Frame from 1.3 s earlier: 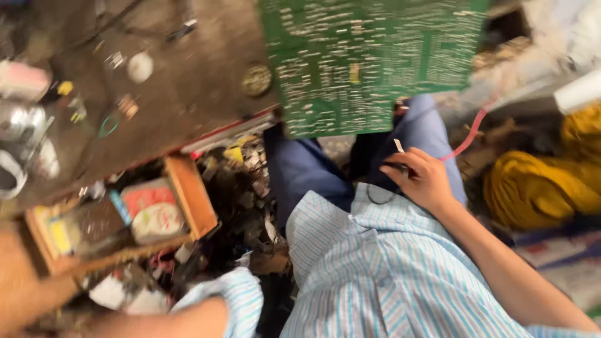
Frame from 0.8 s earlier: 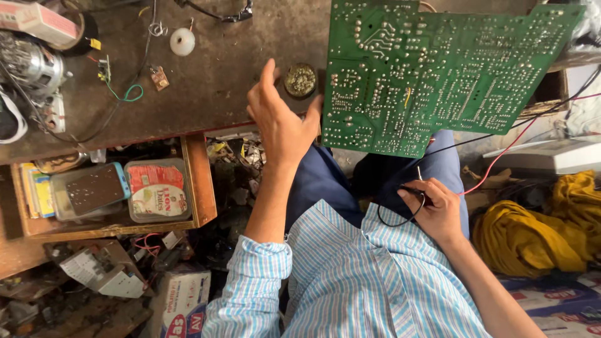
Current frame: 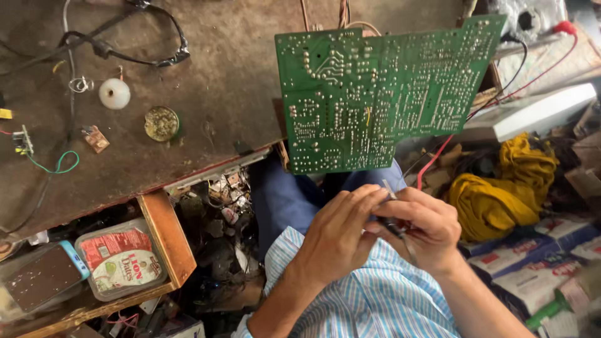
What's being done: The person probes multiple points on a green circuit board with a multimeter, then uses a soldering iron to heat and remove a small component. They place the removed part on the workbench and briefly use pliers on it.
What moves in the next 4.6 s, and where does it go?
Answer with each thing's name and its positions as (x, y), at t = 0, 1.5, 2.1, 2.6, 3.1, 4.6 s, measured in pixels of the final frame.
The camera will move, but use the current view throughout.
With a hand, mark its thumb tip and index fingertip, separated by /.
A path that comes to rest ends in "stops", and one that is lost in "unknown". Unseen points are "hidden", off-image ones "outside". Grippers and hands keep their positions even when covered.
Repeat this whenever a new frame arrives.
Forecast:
large green circuit board: (377, 94) (398, 94) (393, 92) (396, 90) (390, 90) (390, 89)
multimeter probe with black lead: (391, 226) (381, 132) (372, 127) (452, 61) (449, 61) (444, 51)
multimeter probe with red lead: (399, 207) (532, 118) (496, 76) (493, 73) (485, 83) (482, 78)
left hand: (373, 223)/(381, 189) (414, 119)/(405, 107) (405, 104)/(400, 91) (474, 55)/(469, 40) (470, 66)/(463, 50) (466, 51)/(460, 40)
right hand: (366, 225)/(379, 205) (511, 111)/(521, 96) (478, 68)/(493, 60) (474, 69)/(497, 53) (465, 76)/(483, 66) (464, 73)/(479, 63)

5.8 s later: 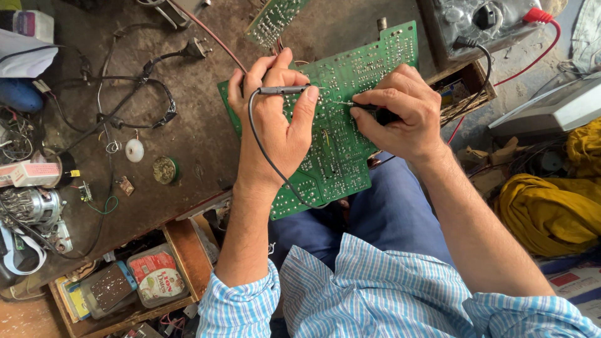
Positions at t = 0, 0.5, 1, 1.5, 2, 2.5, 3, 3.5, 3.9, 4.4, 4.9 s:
left hand: (316, 92)/(298, 67) (319, 95)/(302, 74) (319, 92)/(295, 52) (317, 92)/(294, 53) (316, 90)/(296, 55) (314, 90)/(295, 56) (320, 101)/(310, 93) (319, 104)/(310, 99) (320, 105)/(311, 99) (321, 102)/(311, 97) (326, 92)/(314, 88)

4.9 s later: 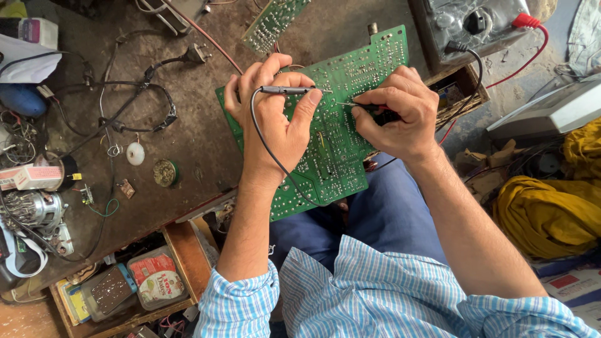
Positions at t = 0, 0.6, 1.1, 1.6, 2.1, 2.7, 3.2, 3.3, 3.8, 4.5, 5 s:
multimeter probe with black lead: (287, 90) (290, 89) (283, 90) (283, 93) (282, 93) (285, 80) (285, 84) (285, 83) (285, 84) (281, 77) (288, 76)
multimeter probe with red lead: (374, 108) (374, 105) (380, 104) (378, 105) (377, 100) (364, 114) (365, 116) (365, 116) (364, 117) (374, 112) (368, 114)
right hand: (358, 107)/(362, 99) (358, 103)/(360, 96) (364, 103)/(366, 96) (365, 102)/(361, 93) (354, 93)/(356, 75) (346, 109)/(344, 93) (348, 109)/(346, 100) (349, 110)/(347, 101) (347, 112)/(345, 103) (354, 105)/(352, 93) (348, 110)/(355, 91)

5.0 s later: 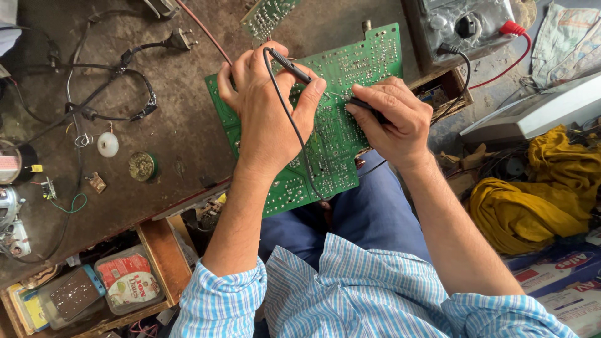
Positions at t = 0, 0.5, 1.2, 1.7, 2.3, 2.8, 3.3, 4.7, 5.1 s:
multimeter probe with black lead: (290, 66) (293, 66) (286, 67) (280, 69) (281, 73) (279, 73) (279, 72) (282, 72) (284, 74)
multimeter probe with red lead: (368, 109) (360, 118) (364, 118) (364, 123) (361, 127) (359, 126) (359, 123) (365, 122) (366, 122)
left hand: (324, 82)/(310, 82) (324, 82)/(312, 84) (321, 82)/(311, 83) (312, 89)/(304, 85) (313, 93)/(303, 90) (312, 93)/(301, 90) (312, 90)/(302, 89) (315, 93)/(306, 94) (317, 93)/(309, 94)
right hand: (348, 104)/(357, 85) (343, 114)/(346, 102) (349, 115)/(351, 105) (348, 122)/(351, 113) (345, 125)/(347, 118) (342, 124)/(343, 116) (343, 123)/(344, 114) (351, 120)/(351, 113) (351, 121)/(351, 113)

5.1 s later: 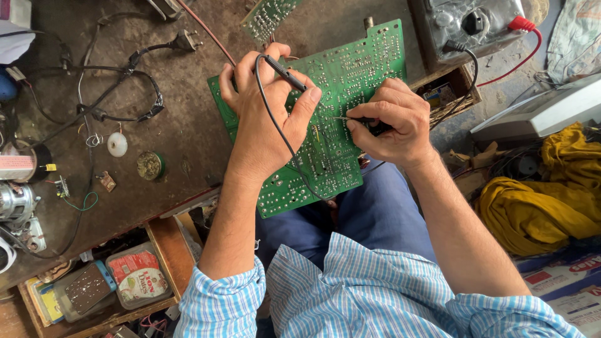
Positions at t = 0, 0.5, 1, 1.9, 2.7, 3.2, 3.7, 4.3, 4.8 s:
multimeter probe with red lead: (368, 122) (369, 119) (374, 116) (367, 132) (362, 131) (361, 132) (365, 130) (368, 122) (364, 132)
right hand: (353, 121)/(353, 113) (353, 116)/(354, 108) (360, 109)/(362, 99) (352, 125)/(350, 120) (347, 125)/(344, 120) (346, 126)/(344, 121) (350, 123)/(348, 117) (347, 114)/(350, 100) (351, 124)/(349, 118)

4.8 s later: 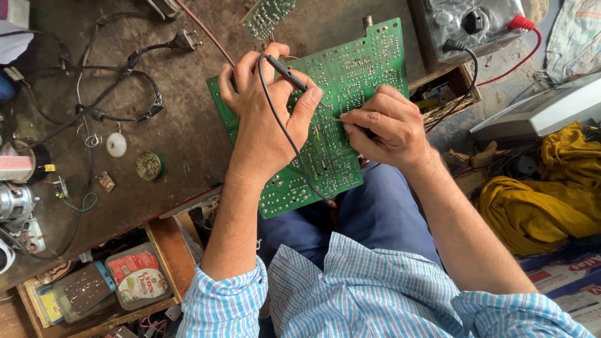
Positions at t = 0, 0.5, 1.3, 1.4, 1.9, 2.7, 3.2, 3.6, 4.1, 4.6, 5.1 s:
multimeter probe with red lead: (362, 129) (362, 130) (360, 129) (360, 129) (359, 129) (366, 125) (363, 125) (363, 125) (367, 116) (364, 115) (361, 120)
left hand: (320, 92)/(310, 94) (320, 93)/(310, 95) (317, 94)/(309, 96) (318, 92)/(309, 96) (317, 92)/(307, 95) (321, 91)/(312, 96) (323, 89)/(312, 94) (322, 89)/(311, 93) (311, 92)/(306, 92) (316, 92)/(309, 94) (304, 93)/(301, 93)
right hand: (349, 121)/(346, 115) (346, 124)/(345, 117) (344, 125)/(343, 117) (344, 124)/(343, 116) (344, 125)/(341, 116) (351, 118)/(349, 112) (348, 119)/(346, 113) (348, 119)/(346, 111) (351, 112)/(352, 105) (347, 113)/(348, 102) (346, 116)/(343, 107)

